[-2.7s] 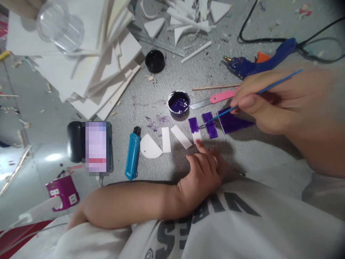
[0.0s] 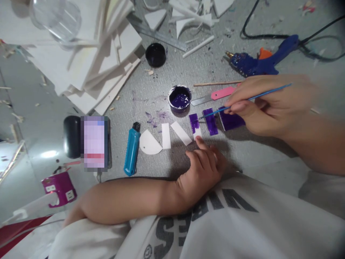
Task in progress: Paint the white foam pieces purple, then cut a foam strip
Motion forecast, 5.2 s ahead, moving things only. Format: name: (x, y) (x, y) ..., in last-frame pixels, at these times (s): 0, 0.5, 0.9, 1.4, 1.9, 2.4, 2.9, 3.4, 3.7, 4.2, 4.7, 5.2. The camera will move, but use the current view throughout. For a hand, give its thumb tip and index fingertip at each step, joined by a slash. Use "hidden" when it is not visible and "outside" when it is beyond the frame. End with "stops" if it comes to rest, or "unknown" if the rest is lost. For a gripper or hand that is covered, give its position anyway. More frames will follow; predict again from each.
thin blue paintbrush: (244, 102) (254, 102) (255, 105) (246, 113) (243, 115) (250, 112) (251, 107) (252, 102) (248, 96) (255, 96) (243, 103) (240, 107)
right hand: (224, 108)/(220, 111) (227, 108)/(225, 117) (231, 109)/(230, 117) (231, 114)/(229, 122) (228, 118)/(227, 124) (233, 114)/(231, 122) unknown

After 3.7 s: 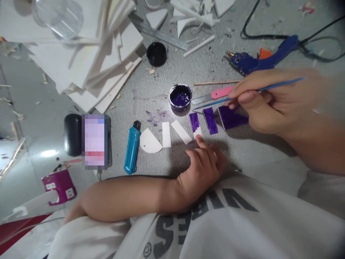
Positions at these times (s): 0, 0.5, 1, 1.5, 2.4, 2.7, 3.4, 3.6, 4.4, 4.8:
thin blue paintbrush: (249, 94) (255, 95) (243, 102) (240, 105) (245, 96) (248, 94) (257, 89) (242, 101) (247, 101) (241, 104)
right hand: (235, 95)/(227, 103) (234, 97)/(225, 105) (230, 101)/(224, 108) (230, 106)/(223, 114) (229, 96)/(221, 103) unknown

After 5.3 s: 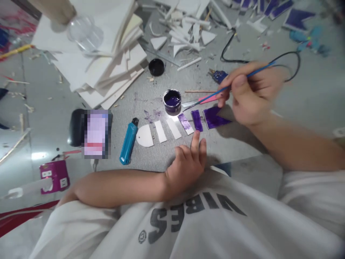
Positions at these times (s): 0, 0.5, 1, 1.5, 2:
thin blue paintbrush: (226, 88) (219, 85) (203, 91) (217, 85) (215, 105)
left hand: (195, 152)/(200, 140) (192, 135)/(176, 117) (189, 134)/(177, 116) (189, 135)/(179, 114) (187, 134)/(178, 117)
right hand: (233, 77)/(219, 89) (218, 85)/(205, 88) (198, 93)/(190, 96) (224, 78)/(208, 89) (216, 101)/(206, 108)

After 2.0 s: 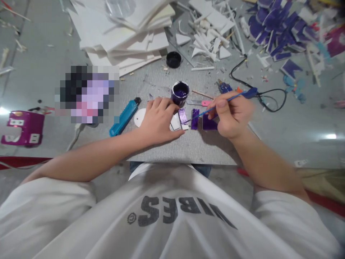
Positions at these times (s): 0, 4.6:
right hand: (219, 102)/(208, 108) (212, 109)/(204, 115)

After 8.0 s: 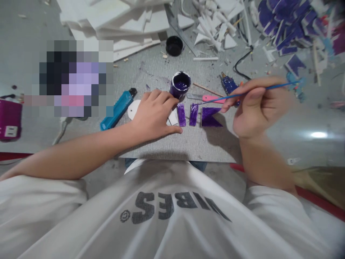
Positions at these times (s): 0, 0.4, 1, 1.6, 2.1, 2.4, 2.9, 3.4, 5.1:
thin blue paintbrush: (247, 94) (249, 91) (238, 91) (223, 91) (223, 67) (216, 81) (209, 81) (226, 70) hidden
left hand: (183, 130)/(178, 104) (178, 145)/(162, 124) (163, 144)/(161, 121) (173, 160)/(177, 131) (174, 157)/(175, 127) (173, 155)/(172, 126) (172, 152)/(169, 130) (169, 145)/(169, 129) (173, 160)/(171, 127)
right hand: (252, 89)/(231, 96) (256, 88)/(233, 93) (240, 90)/(223, 93) (228, 91)/(217, 93) (228, 66)/(212, 71) (213, 82)/(203, 84) (205, 79)/(194, 86) (227, 69)/(217, 69) unknown

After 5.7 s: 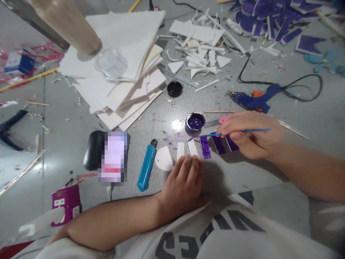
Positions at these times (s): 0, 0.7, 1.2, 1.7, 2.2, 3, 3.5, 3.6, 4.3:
thin blue paintbrush: (229, 134) (229, 137) (227, 143) (230, 138) (230, 138) (226, 137) (230, 131) (233, 133) (235, 128)
left hand: (214, 195)/(200, 161) (220, 198)/(200, 162) (220, 199)/(201, 162) (218, 195)/(201, 162) stops
right hand: (222, 138)/(216, 143) (222, 139)/(216, 142) (221, 144)/(217, 145) (221, 140)/(215, 141) (223, 143)/(215, 145) (220, 139)/(215, 143) (223, 132)/(215, 138) (226, 135)/(217, 141) (228, 128)/(221, 134)

